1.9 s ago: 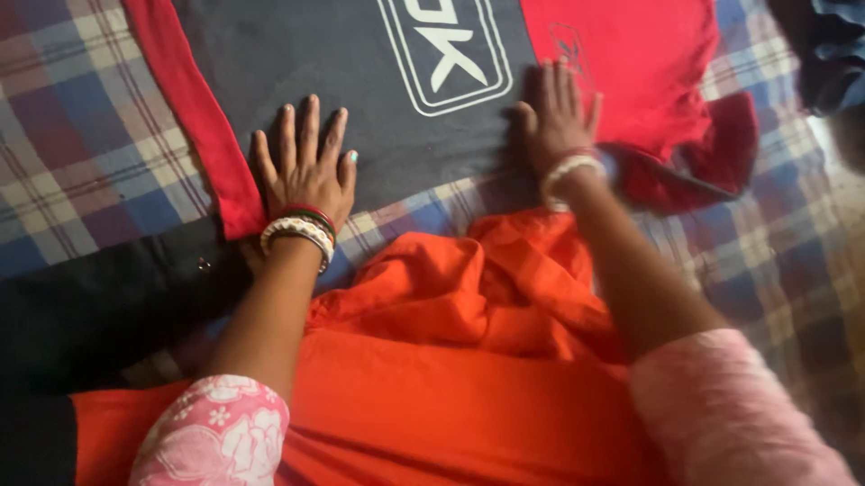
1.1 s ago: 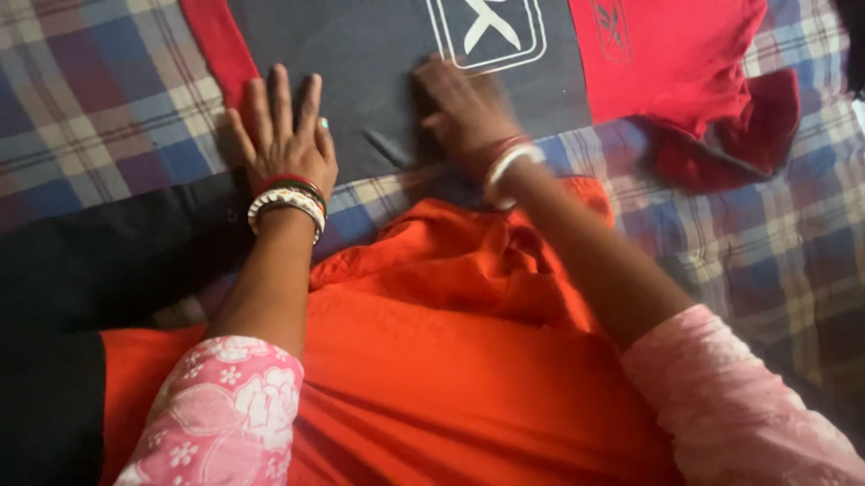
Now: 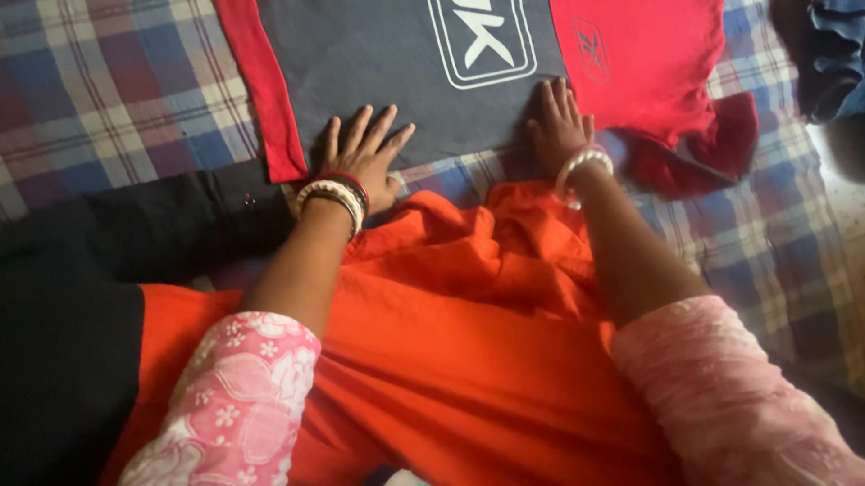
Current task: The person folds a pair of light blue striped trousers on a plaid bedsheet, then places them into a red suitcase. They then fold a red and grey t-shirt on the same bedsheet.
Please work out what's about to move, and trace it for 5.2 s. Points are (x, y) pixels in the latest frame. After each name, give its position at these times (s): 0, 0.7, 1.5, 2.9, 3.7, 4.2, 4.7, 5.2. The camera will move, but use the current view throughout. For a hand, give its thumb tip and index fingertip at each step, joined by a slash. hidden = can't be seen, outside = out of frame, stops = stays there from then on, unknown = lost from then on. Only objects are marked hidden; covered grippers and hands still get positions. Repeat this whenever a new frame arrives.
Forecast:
red and grey t-shirt: (466, 47) (466, 47) (491, 38) outside outside outside outside outside
left hand: (391, 180)/(408, 124) (345, 150)/(369, 99) (333, 145)/(357, 106) (293, 72)/(317, 58) outside outside outside outside
right hand: (529, 124)/(547, 80) (401, 156)/(389, 106) (571, 131)/(576, 112) (689, 68)/(701, 55) outside outside outside outside

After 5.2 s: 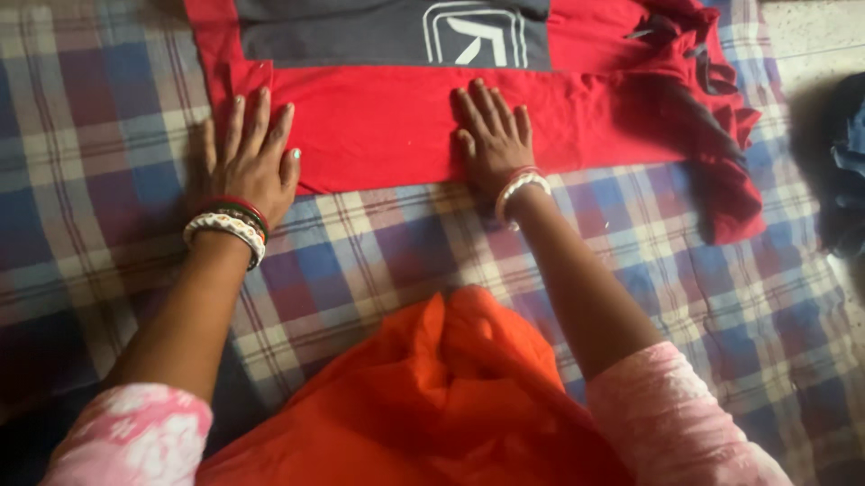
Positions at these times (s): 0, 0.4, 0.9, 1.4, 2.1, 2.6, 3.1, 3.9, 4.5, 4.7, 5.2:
left hand: (297, 150)/(289, 101) (303, 152)/(298, 99) (307, 156)/(296, 100) (306, 155)/(292, 100) (310, 153)/(285, 96) (318, 155)/(294, 100) (328, 165)/(288, 111) (253, 136)/(211, 100) (304, 151)/(279, 97) (303, 131)/(298, 85) (305, 103)/(284, 63)
right hand: (462, 131)/(460, 85) (366, 235)/(336, 186) (359, 177)/(350, 121) (428, 123)/(439, 67) (360, 125)/(364, 72) (348, 74)/(360, 75) (259, 124)/(243, 83) (322, 151)/(321, 100) (314, 146)/(311, 92) (313, 149)/(310, 94) (305, 167)/(314, 98)

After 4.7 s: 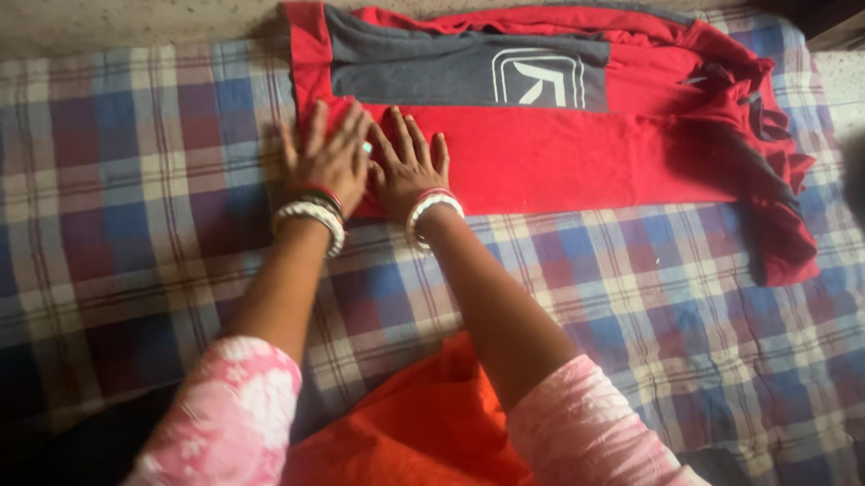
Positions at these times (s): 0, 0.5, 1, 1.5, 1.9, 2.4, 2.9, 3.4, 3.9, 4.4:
left hand: (367, 151)/(365, 111) (369, 127)/(353, 93) (319, 125)/(292, 83) (307, 149)/(274, 111) (363, 162)/(351, 117) (365, 165)/(357, 120) (461, 154)/(457, 103) (464, 153)/(466, 108) (459, 151)/(461, 106) (468, 144)/(460, 103)
right hand: (373, 167)/(374, 119) (366, 183)/(378, 123) (366, 164)/(368, 114) (367, 161)/(368, 114) (365, 162)/(367, 116) (447, 159)/(457, 119) (471, 154)/(481, 114) (492, 160)/(499, 118) (615, 140)/(637, 107) (649, 146)/(669, 110)

